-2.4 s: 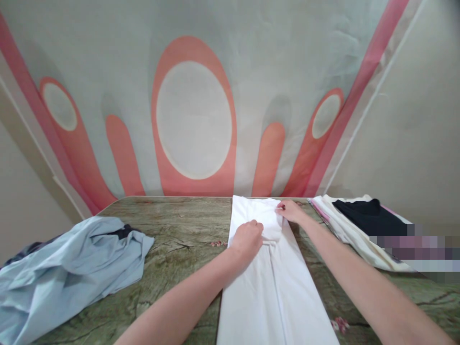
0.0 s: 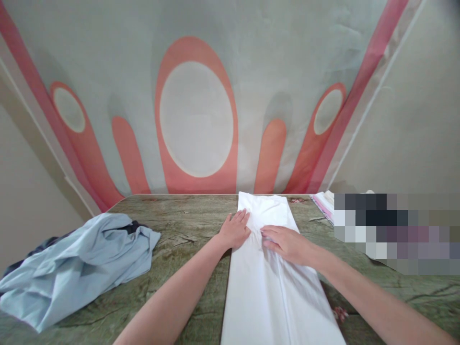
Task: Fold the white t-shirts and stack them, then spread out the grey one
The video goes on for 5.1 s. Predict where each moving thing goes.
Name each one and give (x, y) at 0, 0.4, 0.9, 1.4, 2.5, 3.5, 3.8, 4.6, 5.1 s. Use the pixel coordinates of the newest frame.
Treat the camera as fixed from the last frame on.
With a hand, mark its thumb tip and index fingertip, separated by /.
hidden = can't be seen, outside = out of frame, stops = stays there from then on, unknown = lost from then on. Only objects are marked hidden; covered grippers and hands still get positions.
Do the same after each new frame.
white t-shirt with cartoon print: (272, 259) (271, 260) (271, 266) (276, 285) (261, 241) (262, 243) stops
left hand: (247, 228)/(249, 214) (242, 223)/(242, 212) (237, 225)/(242, 214) (265, 296)/(267, 262) (252, 232)/(250, 218) (271, 299)/(263, 254) (273, 309)/(262, 254) (222, 284)/(239, 257) (234, 295)/(255, 276)
right hand: (265, 245)/(258, 235) (277, 243)/(267, 228) (295, 255)/(286, 232) (292, 295)/(278, 261) (263, 234)/(259, 220) (279, 283)/(267, 257) (279, 285)/(266, 257) (311, 264)/(290, 257) (307, 271)/(286, 268)

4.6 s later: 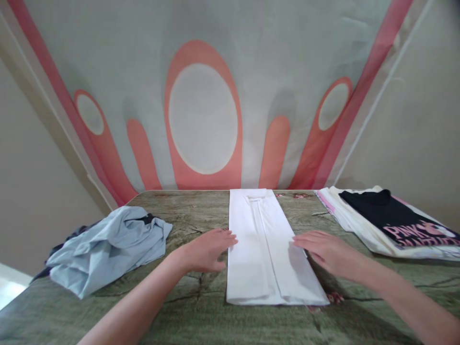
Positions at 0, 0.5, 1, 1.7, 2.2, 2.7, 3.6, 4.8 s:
white t-shirt with cartoon print: (262, 238) (262, 236) (265, 236) (266, 241) (261, 246) (264, 256) (263, 214) (262, 225)
left hand: (227, 266)/(243, 244) (237, 276)/(257, 261) (246, 287)/(263, 269) (246, 287)/(265, 284) (243, 316)/(272, 313) (233, 325)/(243, 337) (227, 190)/(238, 197) (237, 201)/(228, 193)
right hand: (310, 253)/(290, 246) (306, 259)/(286, 255) (308, 258)/(292, 259) (323, 269)/(289, 252) (317, 284)/(299, 293) (342, 317)/(335, 328) (299, 207)/(289, 207) (277, 208)/(275, 203)

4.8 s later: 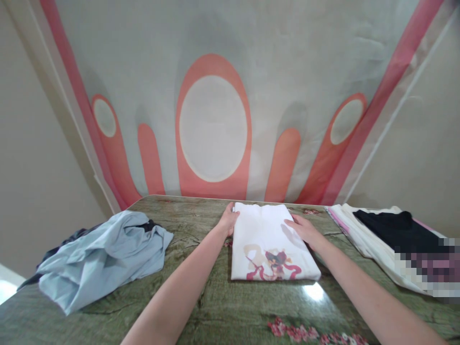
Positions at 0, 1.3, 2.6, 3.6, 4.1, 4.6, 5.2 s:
white t-shirt with cartoon print: (269, 241) (269, 240) (262, 224) (256, 236) (255, 240) stops
left hand: (243, 213)/(234, 204) (290, 256)/(289, 240) (285, 268)/(288, 246) (268, 241)/(268, 239) (286, 271)/(281, 244) (282, 269)/(289, 249) (298, 281)/(294, 255)
right hand: (286, 225)/(283, 218) (288, 224)/(284, 215) (290, 255)/(295, 266) (281, 325)/(263, 296) (310, 231)/(310, 226) (295, 228)/(297, 220) (300, 232)/(296, 226)

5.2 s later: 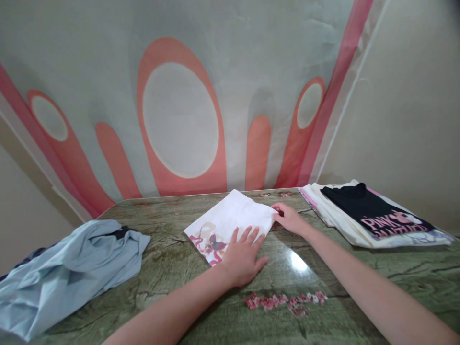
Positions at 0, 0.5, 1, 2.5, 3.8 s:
white t-shirt with cartoon print: (230, 229) (231, 236) (248, 232) (256, 225) (252, 227)
left hand: (270, 261)/(267, 237) (220, 224)/(214, 211) (214, 251)/(210, 250) (244, 259)/(238, 254) (273, 280)/(281, 270)
right hand: (274, 216)/(271, 211) (259, 227)/(255, 217) (268, 220)/(257, 209) (252, 233)/(250, 220) (258, 232)/(251, 222)

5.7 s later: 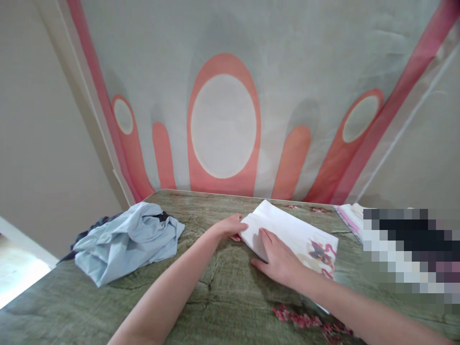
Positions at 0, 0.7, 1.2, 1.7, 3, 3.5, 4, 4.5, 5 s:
white t-shirt with cartoon print: (295, 245) (298, 239) (306, 231) (284, 261) (277, 255) (276, 254) (277, 255) (276, 243) (276, 229)
left hand: (251, 229)/(246, 219) (248, 222)/(242, 203) (247, 207)/(252, 199) (248, 197)/(253, 199) (272, 243)/(273, 228) (263, 232)/(265, 219) (267, 228)/(271, 219) (269, 222)/(273, 212) (280, 242)/(284, 230)
right hand: (256, 260)/(259, 229) (274, 212)/(271, 213) (315, 202)/(307, 195) (307, 222)/(298, 210) (282, 245)/(278, 227) (278, 231)/(271, 217) (275, 225)/(268, 220) (274, 220)/(271, 211) (273, 211)/(269, 204)

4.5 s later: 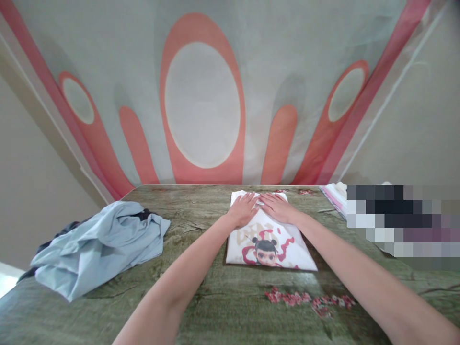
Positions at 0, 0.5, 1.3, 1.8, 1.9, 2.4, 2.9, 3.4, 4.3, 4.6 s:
white t-shirt with cartoon print: (266, 228) (265, 215) (261, 215) (262, 215) (261, 216) (259, 214) (259, 217) stops
left hand: (257, 209)/(261, 198) (269, 228)/(272, 215) (269, 253)/(266, 226) (242, 229)/(236, 216) (239, 226)/(236, 215) (232, 217)/(228, 216) (235, 223)/(230, 227) (251, 236)/(249, 218) (240, 227)/(234, 209) (240, 227)/(235, 211)
right hand: (263, 207)/(259, 198) (261, 197)/(257, 190) (273, 235)/(268, 217) (282, 231)/(277, 218) (285, 227)/(282, 217) (280, 231)/(281, 217) (284, 231)/(281, 216) (289, 226)/(284, 215) stops

